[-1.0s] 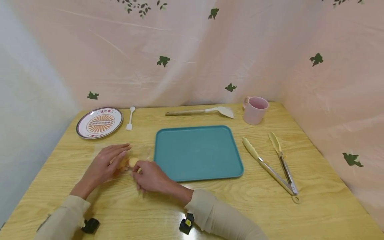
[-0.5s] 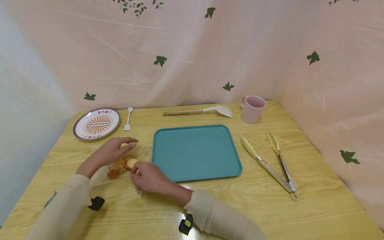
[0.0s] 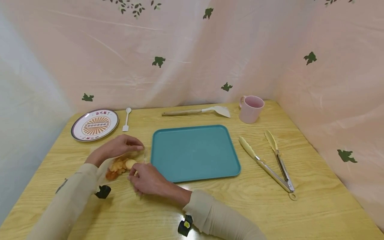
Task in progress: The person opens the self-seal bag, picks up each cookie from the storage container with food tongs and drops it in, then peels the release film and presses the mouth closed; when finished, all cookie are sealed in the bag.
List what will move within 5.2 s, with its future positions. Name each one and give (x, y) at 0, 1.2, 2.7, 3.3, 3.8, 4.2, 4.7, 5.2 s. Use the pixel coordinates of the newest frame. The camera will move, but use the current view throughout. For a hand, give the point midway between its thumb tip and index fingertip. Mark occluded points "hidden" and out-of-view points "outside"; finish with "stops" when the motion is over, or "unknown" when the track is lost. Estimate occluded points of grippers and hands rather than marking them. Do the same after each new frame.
clear self-seal bag of cookies: (120, 165) (117, 167) (168, 144) (177, 141) (179, 140) (180, 143) (174, 147) (174, 152)
left hand: (144, 148) (127, 142) (140, 120) (143, 120) (155, 121) (159, 121) (169, 126) (173, 128)
right hand: (129, 179) (134, 171) (195, 124) (208, 116) (207, 119) (206, 119) (185, 123) (169, 125)

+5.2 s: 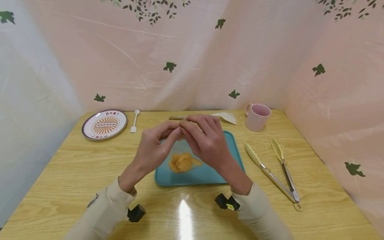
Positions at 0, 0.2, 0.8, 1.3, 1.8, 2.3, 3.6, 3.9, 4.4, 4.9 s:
clear self-seal bag of cookies: (183, 153) (183, 153) (184, 155) (183, 157) (184, 158) (183, 157) (183, 149) (182, 147) stops
thin release film strip: hidden hidden hidden hidden hidden hidden (210, 125) (214, 124) (221, 124) (225, 124)
left hand: (183, 130) (184, 131) (185, 132) (185, 133) (186, 134) (186, 136) (170, 129) (167, 128) (165, 127) (164, 126)
right hand: (180, 127) (180, 127) (183, 127) (184, 130) (184, 130) (187, 128) (229, 118) (235, 118) (242, 118) (249, 118)

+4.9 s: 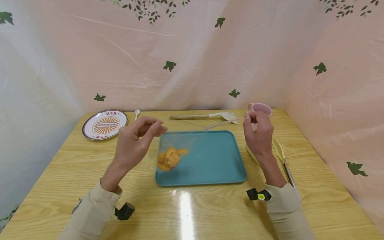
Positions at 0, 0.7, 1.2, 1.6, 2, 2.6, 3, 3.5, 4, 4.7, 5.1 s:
clear self-seal bag of cookies: (179, 145) (178, 145) (178, 144) (177, 144) (171, 147) (175, 148) (176, 148) (177, 148) (178, 149) (183, 151) (189, 150)
thin release film strip: (225, 123) (226, 125) (225, 124) (235, 127) (237, 135) (230, 151) (231, 155) hidden hidden hidden hidden
right hand: (248, 117) (251, 118) (254, 119) (256, 118) (246, 124) (228, 139) (226, 144) (215, 145) (198, 149) (208, 145) (216, 137)

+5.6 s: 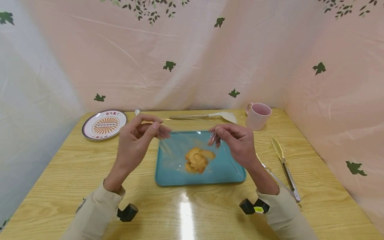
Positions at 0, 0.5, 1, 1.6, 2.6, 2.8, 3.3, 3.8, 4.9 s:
clear self-seal bag of cookies: (190, 149) (191, 149) (190, 149) (192, 149) (187, 140) (187, 140) (186, 141) (182, 148) (189, 160)
left hand: (161, 124) (163, 124) (162, 122) (155, 126) (159, 117) (159, 119) (162, 121) (170, 129) (187, 141)
right hand: (215, 132) (215, 130) (219, 128) (224, 132) (217, 121) (217, 125) (216, 126) (204, 132) (197, 151)

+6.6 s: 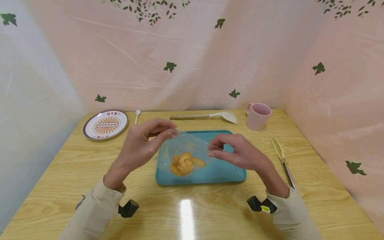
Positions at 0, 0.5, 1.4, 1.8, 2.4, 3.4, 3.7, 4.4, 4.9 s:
clear self-seal bag of cookies: (183, 155) (183, 155) (182, 150) (169, 150) (146, 154) (125, 168) (123, 165) (128, 161) (129, 162)
left hand: (175, 132) (172, 131) (158, 127) (144, 129) (120, 136) (98, 144) (104, 139) (113, 138) (116, 139)
right hand: (212, 155) (213, 156) (208, 141) (195, 142) (172, 147) (151, 155) (150, 148) (150, 140) (152, 140)

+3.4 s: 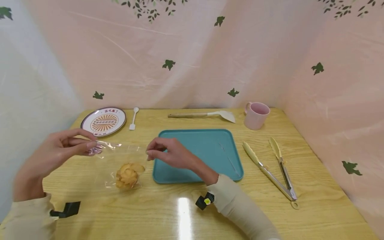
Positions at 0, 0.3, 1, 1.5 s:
clear self-seal bag of cookies: (122, 166) (121, 162) (126, 159) (126, 159)
left hand: (95, 142) (101, 136) (111, 136) (113, 136)
right hand: (149, 153) (147, 146) (148, 138) (149, 138)

